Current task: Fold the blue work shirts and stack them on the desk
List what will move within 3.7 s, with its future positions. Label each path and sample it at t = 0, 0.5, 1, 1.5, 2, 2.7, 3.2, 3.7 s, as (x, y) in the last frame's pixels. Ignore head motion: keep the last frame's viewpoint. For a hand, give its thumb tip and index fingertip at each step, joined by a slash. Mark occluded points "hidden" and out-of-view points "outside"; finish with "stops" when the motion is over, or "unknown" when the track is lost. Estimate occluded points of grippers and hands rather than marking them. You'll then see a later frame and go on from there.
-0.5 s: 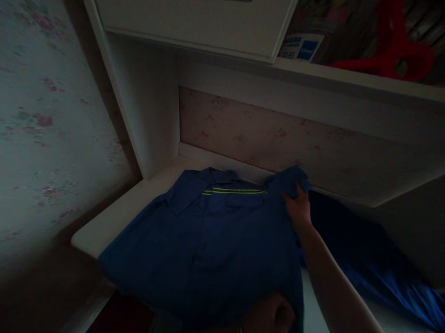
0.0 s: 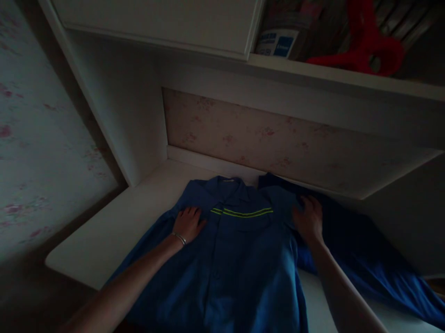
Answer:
medium-blue work shirt with thin yellow stripes: (219, 259) (210, 249) (216, 239) (213, 239) (210, 242) (212, 236) (212, 240) (211, 250)
left hand: (205, 220)/(205, 213) (135, 186)/(136, 184) (218, 176)/(217, 174) (213, 172)/(210, 168) (170, 189)/(169, 183) (163, 183)/(161, 178) (162, 183)/(150, 185) (150, 178)/(153, 173)
right hand: (294, 205)/(300, 197) (269, 209)/(271, 201) (269, 209)/(271, 201) (270, 209)/(271, 201) (271, 208)/(273, 201) (285, 199)/(290, 201) (295, 207)/(293, 208) (291, 191)/(290, 190)

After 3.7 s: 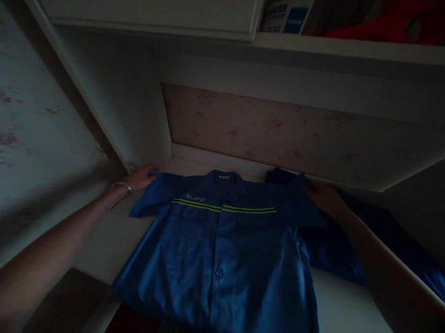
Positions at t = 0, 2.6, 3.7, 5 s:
medium-blue work shirt with thin yellow stripes: (219, 248) (215, 281) (229, 229) (377, 241)
left hand: (156, 177)/(158, 171) (80, 225)/(103, 226) (194, 199)/(191, 196) (215, 261)/(210, 260)
right hand: (302, 186)/(301, 185) (332, 230)/(320, 228) (279, 206)/(280, 188) (255, 276)/(247, 277)

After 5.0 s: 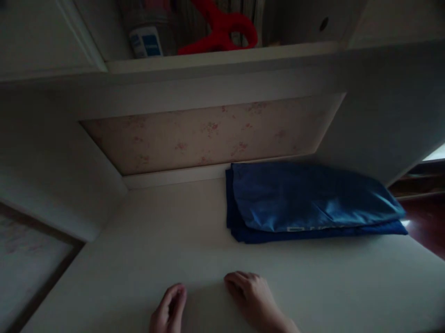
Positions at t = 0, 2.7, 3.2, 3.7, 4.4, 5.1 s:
medium-blue work shirt with thin yellow stripes: (309, 197) (269, 194) (236, 237) (200, 285) (165, 273) (172, 270)
right hand: (230, 281)/(225, 286) (285, 151)/(287, 154) unknown

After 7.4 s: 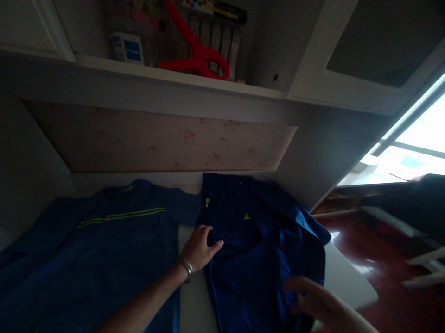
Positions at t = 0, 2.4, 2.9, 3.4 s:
navy work shirt with wide reflective stripe: (261, 254) hidden (115, 280) (78, 298)

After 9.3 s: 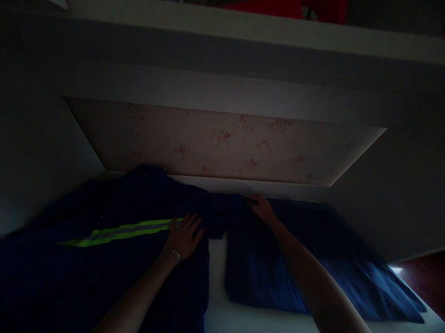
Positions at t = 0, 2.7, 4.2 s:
navy work shirt with wide reflective stripe: (115, 264) outside outside
navy work shirt with round chest logo: (313, 259) (128, 283) (86, 321)
left hand: (202, 230)/(202, 218) outside/(51, 312) unknown
right hand: (248, 201)/(246, 199) (195, 225)/(204, 214) outside

